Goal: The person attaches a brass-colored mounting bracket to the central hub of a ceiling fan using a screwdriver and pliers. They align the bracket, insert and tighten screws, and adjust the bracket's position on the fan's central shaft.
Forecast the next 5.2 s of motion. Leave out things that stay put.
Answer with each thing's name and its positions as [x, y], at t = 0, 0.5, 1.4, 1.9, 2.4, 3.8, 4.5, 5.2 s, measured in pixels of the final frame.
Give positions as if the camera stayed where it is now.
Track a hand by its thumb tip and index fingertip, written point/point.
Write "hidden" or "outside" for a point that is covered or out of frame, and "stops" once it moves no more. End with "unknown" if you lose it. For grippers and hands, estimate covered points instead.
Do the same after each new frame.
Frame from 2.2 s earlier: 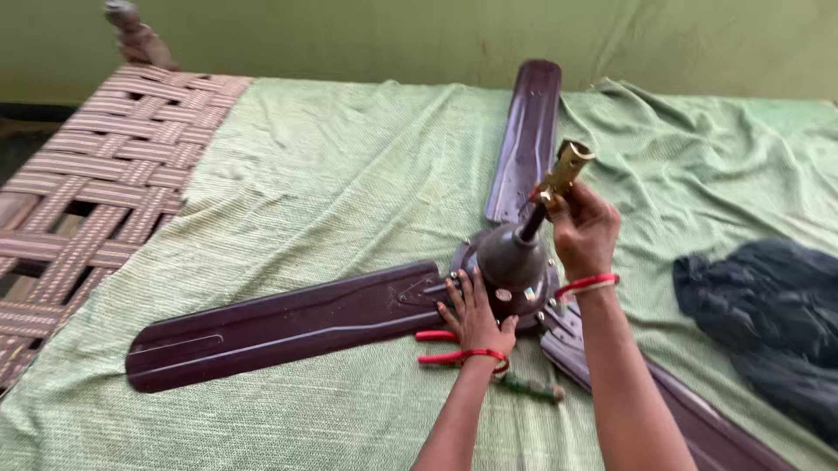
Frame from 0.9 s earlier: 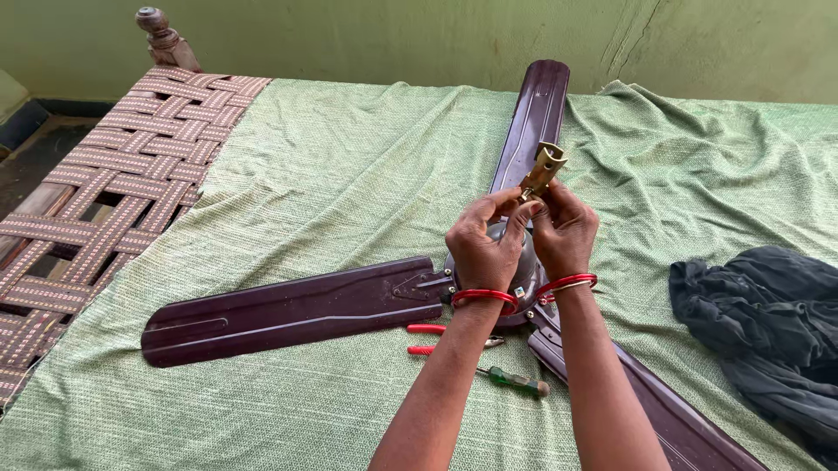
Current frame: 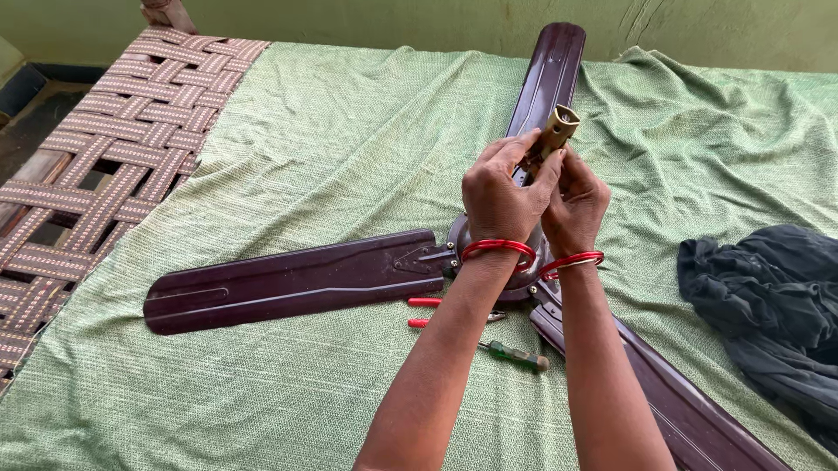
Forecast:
left hand: [557, 154]/[533, 131] [557, 156]/[532, 136] [534, 180]/[517, 160] [531, 181]/[519, 168] [530, 184]/[522, 169] [530, 185]/[517, 161] stops
right hand: [548, 160]/[553, 139] [545, 166]/[556, 140] [532, 173]/[548, 145] stops

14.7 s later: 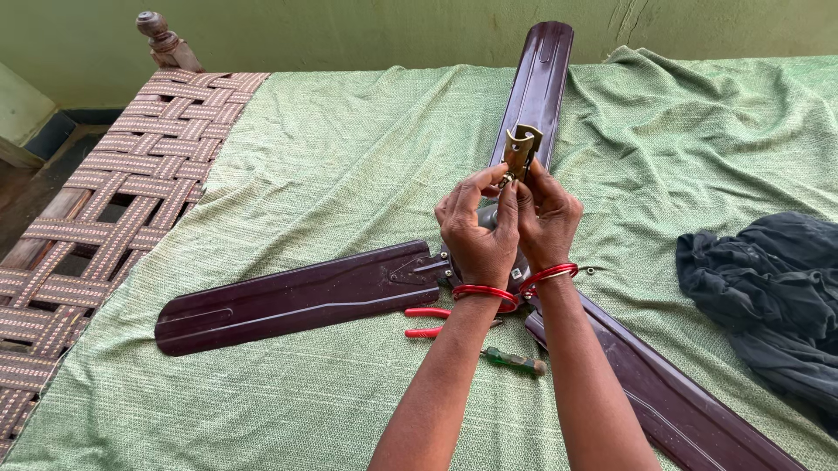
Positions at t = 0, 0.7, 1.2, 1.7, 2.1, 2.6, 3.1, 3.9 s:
red-handled pliers: [436, 322] [436, 322] [459, 325] [462, 328] [428, 266] [453, 261] [465, 262] [471, 232]
left hand: [515, 185]/[504, 170] [478, 211]/[477, 199] [460, 339]/[446, 328] [449, 335]/[444, 330] [417, 298]/[428, 297] [436, 289]/[449, 288] [436, 286]/[462, 262] [486, 285]/[468, 271]

